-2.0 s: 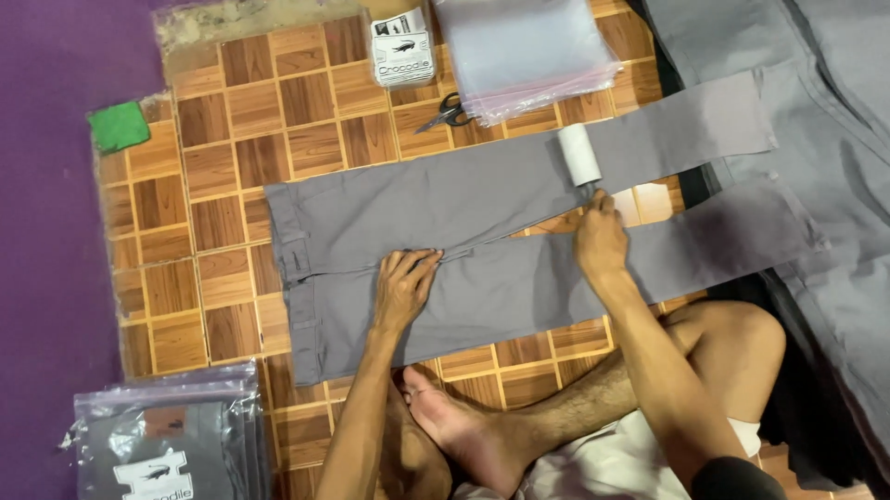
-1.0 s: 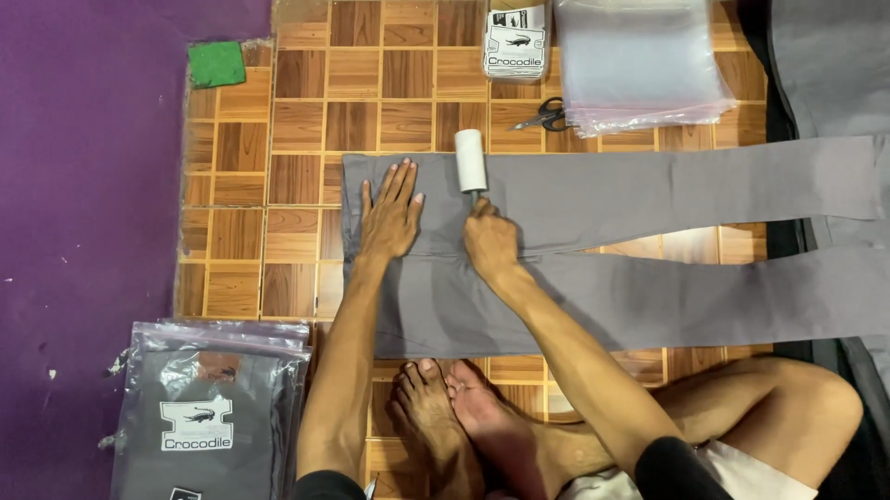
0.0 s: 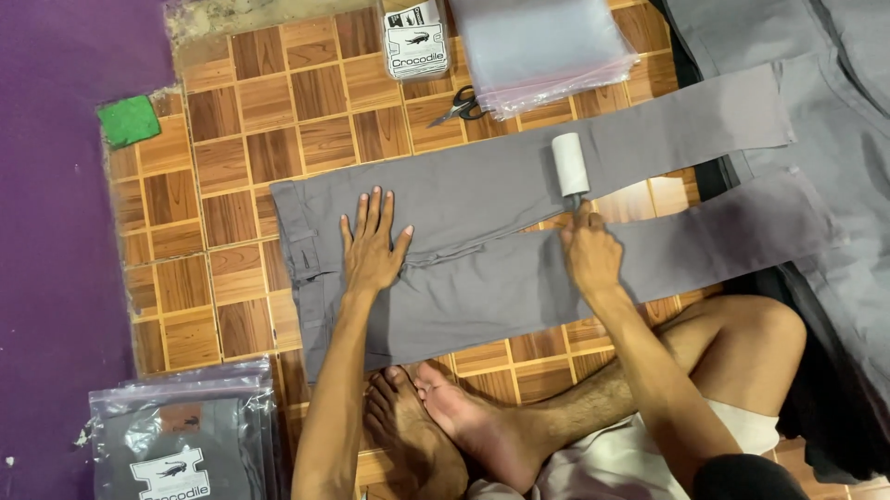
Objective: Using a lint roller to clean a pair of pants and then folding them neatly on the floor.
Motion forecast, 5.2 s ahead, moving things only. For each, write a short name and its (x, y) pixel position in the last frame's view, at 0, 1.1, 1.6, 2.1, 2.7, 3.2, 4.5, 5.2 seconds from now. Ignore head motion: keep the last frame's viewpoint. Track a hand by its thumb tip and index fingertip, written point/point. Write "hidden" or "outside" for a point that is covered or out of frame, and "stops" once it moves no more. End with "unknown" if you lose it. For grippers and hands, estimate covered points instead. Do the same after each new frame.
white lint roller with gray handle: (572, 172) (299, 225) (416, 170) (428, 216) (374, 174) (335, 241) (381, 102) (377, 114)
left hand: (409, 229)/(389, 196) (290, 253)/(282, 253) (290, 252)/(282, 253) (301, 251)/(279, 251) (297, 254)/(275, 252) (286, 259)/(272, 255) (283, 265)/(279, 262) (302, 260)/(299, 254)
right hand: (569, 228)/(587, 205) (319, 264)/(323, 252) (425, 211)/(430, 206) (455, 212)/(457, 210) (405, 171)/(401, 169) (371, 227)/(358, 221) (357, 81)/(366, 66) (464, 156)/(461, 112)

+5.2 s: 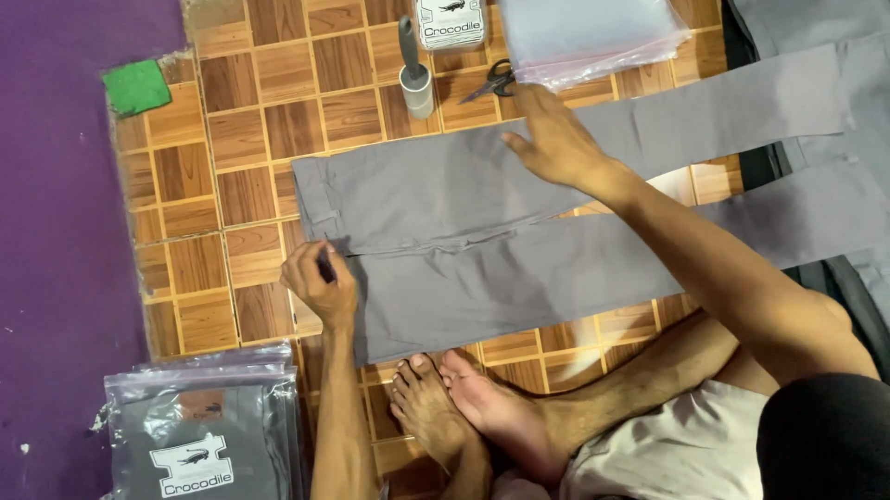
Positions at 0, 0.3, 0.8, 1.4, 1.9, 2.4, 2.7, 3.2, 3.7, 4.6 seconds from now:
white lint roller with gray handle: (414, 76) (414, 76) (414, 76) (414, 76) (414, 76) (414, 76) (414, 76) (414, 76) (442, 105) (350, 262)
gray pants: (535, 222) (547, 222) (552, 220) (537, 214) (523, 196) stops
left hand: (329, 248)/(327, 242) (467, 260)/(453, 227) (489, 230)/(478, 226) (482, 237)/(470, 234) (448, 258)/(442, 243) (394, 325)/(367, 293) (381, 330)/(346, 300) (335, 333)/(318, 326) (332, 341)/(312, 335) (332, 355)/(312, 355)
right hand: (511, 138)/(510, 87) (703, 232)/(734, 203) (692, 233)/(732, 197) (669, 204)/(681, 162) (671, 202)/(682, 161) (599, 236)/(602, 189) (563, 261)/(555, 214) (422, 116)/(379, 57) (478, 146)/(495, 143) (396, 284)/(414, 272)

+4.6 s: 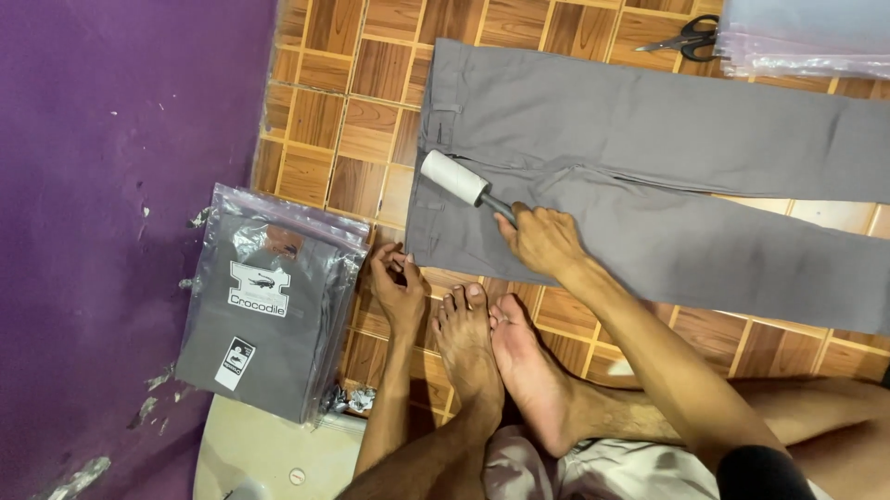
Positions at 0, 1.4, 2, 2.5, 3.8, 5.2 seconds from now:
white lint roller with gray handle: (462, 183) (515, 280) (637, 242) (518, 250) (628, 323) (636, 314)
left hand: (412, 257)/(397, 248) (502, 278)/(489, 236) (505, 271)/(489, 232) (510, 273)/(474, 229) (542, 192)/(544, 187) (450, 142)/(458, 144)
right hand: (500, 222)/(519, 220) (545, 342)/(559, 336) (640, 300)/(648, 319) (569, 280)/(566, 259) (655, 350)/(667, 360) (661, 339)/(667, 349)

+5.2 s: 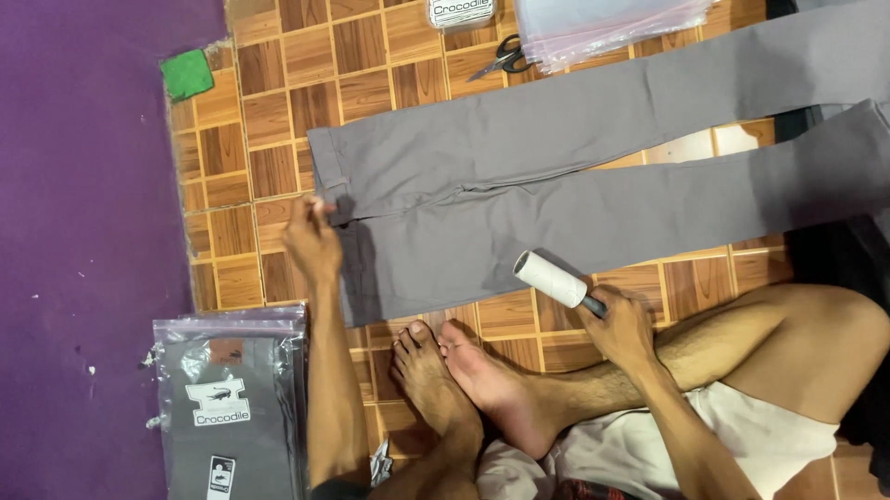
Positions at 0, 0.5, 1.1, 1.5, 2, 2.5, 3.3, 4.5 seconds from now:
left hand: (319, 205)/(326, 205) (390, 207)/(394, 198) (410, 194)/(412, 190) (380, 199)/(376, 196) (297, 234)/(287, 200) (450, 201)/(466, 192) (462, 207)/(474, 209) (463, 205)/(465, 194)

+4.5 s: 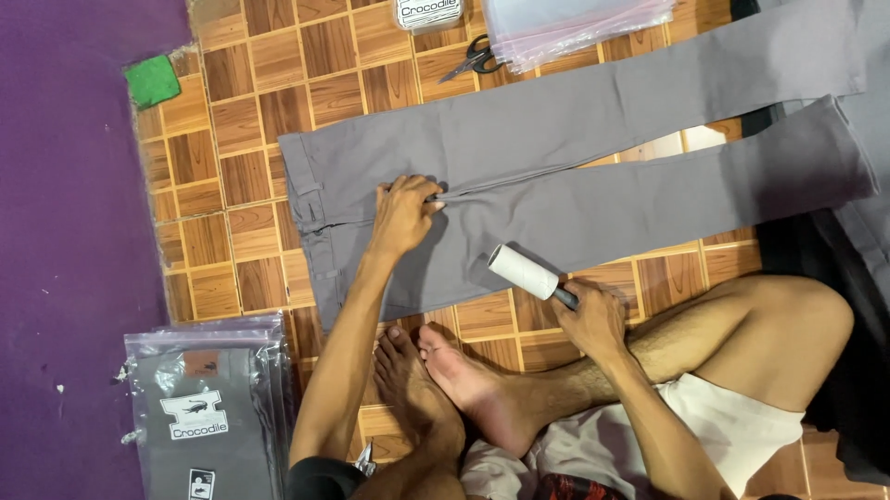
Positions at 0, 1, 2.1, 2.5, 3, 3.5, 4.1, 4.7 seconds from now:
white lint roller with gray handle: (533, 276) (530, 264) (617, 219) (515, 246) (711, 167) (572, 125) (395, 37) (416, 40)
left hand: (438, 207)/(440, 196) (482, 293)/(461, 221) (480, 291)/(457, 217) (478, 287)/(456, 217) (475, 265)/(459, 216) (471, 267)/(457, 220) (458, 263)/(440, 220) (388, 236)/(361, 207)
right hand: (551, 297)/(566, 303) (521, 308)/(536, 307) (607, 259)/(625, 273) (527, 282)/(541, 286) (687, 215)/(700, 233) (575, 198)/(592, 168) (382, 12)/outside (596, 131)/(600, 87)

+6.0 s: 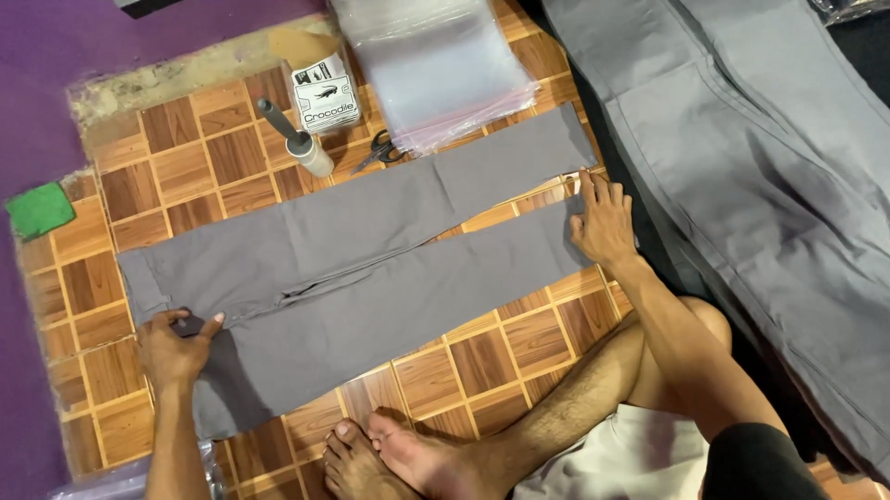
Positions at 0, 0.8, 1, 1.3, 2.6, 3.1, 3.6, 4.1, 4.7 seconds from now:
gray pants: (382, 261) (389, 269) (389, 269) (390, 249) (413, 236) (422, 277) (414, 290) (411, 276) (397, 291)
left hand: (220, 320)/(186, 320) (196, 335)/(180, 232) (182, 312)/(195, 232) (257, 297)/(248, 298) (162, 358)/(142, 335) (228, 389)/(229, 376) (298, 321)/(321, 280) (274, 265)/(288, 253) (275, 261)/(277, 257)
right hand: (578, 219)/(584, 169) (524, 170)/(500, 134) (525, 172)/(503, 134) (513, 156)/(501, 130) unknown

